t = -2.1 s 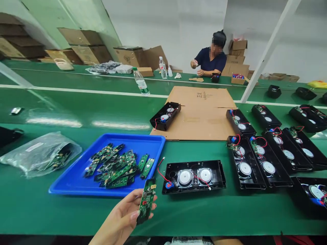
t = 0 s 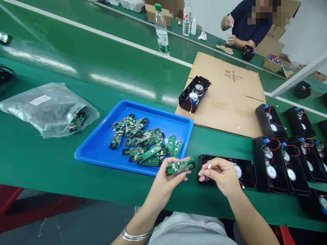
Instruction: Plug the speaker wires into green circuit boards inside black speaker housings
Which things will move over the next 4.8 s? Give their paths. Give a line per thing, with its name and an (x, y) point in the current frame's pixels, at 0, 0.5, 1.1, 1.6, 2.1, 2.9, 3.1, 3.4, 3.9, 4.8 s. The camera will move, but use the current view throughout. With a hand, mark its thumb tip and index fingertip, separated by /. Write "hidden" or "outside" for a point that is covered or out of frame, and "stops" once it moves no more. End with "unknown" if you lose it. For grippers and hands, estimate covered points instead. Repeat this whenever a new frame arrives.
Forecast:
green circuit board: (181, 167) (199, 167) (204, 165) (206, 164) (194, 164) (213, 157) (213, 153) (210, 154) (211, 153) (214, 154)
black speaker housing with wires: (230, 171) (230, 171) (230, 171) (230, 171) (220, 172) (218, 156) (218, 156) (222, 156) stops
left hand: (186, 170)/(178, 163) (203, 170)/(201, 159) (204, 171)/(204, 160) (206, 173)/(205, 163) (193, 163)/(191, 156) (218, 162)/(211, 150) (216, 157)/(210, 147) (213, 158)/(208, 148) (213, 157)/(213, 147) (217, 158)/(218, 150)
right hand: (203, 171)/(202, 169) (210, 169)/(204, 175) (212, 166)/(205, 166) (213, 165)/(206, 166) (232, 188)/(227, 162) (232, 166)/(225, 171) (229, 169)/(226, 174) (224, 157)/(219, 158) (217, 156)/(217, 161) (217, 154)/(218, 160)

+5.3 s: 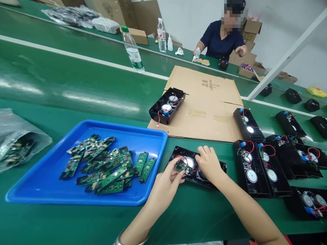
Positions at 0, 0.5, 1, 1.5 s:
right hand: (198, 156)/(197, 161) (202, 170)/(203, 168) (194, 171)/(189, 175) (193, 173)/(190, 180)

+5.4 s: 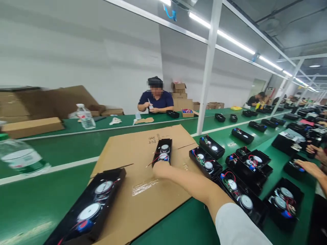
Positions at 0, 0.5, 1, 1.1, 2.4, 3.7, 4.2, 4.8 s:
black speaker housing with wires: (162, 152) (161, 180) outside outside outside stops
right hand: (146, 180)/(148, 175) (164, 185)/(163, 179) outside outside outside outside outside outside

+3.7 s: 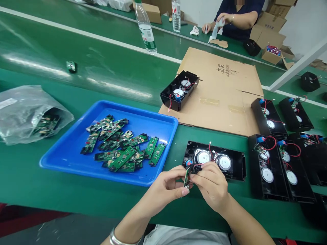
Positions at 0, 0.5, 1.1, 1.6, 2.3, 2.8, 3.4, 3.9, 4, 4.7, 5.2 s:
green circuit board: (187, 178) (193, 176) (201, 162) (202, 162) (196, 163) (203, 162) (207, 166) (207, 166) (207, 164) (208, 168) (226, 163)
left hand: (194, 189)/(194, 181) (200, 181)/(196, 169) (207, 166)/(202, 157) (207, 165)/(204, 158) (201, 166)/(198, 159) (205, 167)/(201, 161) (208, 170)/(207, 163) (209, 167)/(209, 163) (209, 168)/(208, 163) (213, 170)/(210, 167) (217, 162)/(219, 164)
right hand: (194, 177)/(187, 181) (218, 155)/(213, 155) (212, 162)/(209, 169) (212, 163)/(207, 167) (209, 155)/(210, 151) (224, 164)/(220, 165) (216, 167)/(212, 171) (216, 167)/(211, 171) (216, 166)/(211, 171) (216, 180)/(215, 152) (228, 162)/(225, 158)

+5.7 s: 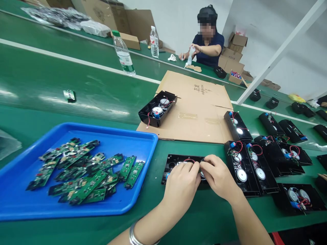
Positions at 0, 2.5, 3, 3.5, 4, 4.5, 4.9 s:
black speaker housing with wires: (158, 108) (158, 108) (161, 106) (185, 143) (194, 182) (197, 180) (197, 180)
right hand: (204, 166)/(197, 170) (235, 127)/(233, 123) unknown

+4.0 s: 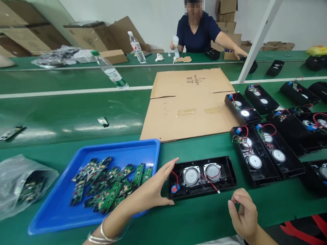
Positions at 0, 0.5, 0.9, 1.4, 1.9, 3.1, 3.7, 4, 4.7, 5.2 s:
left hand: (170, 199)/(175, 158) (145, 193)/(145, 186) (140, 200)/(143, 198) (148, 204)/(151, 215) (159, 203)/(155, 215) (146, 209)/(140, 230) (159, 201)/(156, 222) (155, 208)/(162, 214) (155, 220)/(147, 243) (156, 215)/(160, 208)
right hand: (231, 200)/(230, 198) (150, 195)/(149, 192) (136, 205)/(142, 206) (150, 201)/(154, 208) (160, 200)/(163, 211) (166, 198)/(169, 211) (164, 203)/(157, 209) (164, 202)/(156, 210) (159, 213)/(166, 226) (162, 205)/(159, 215)

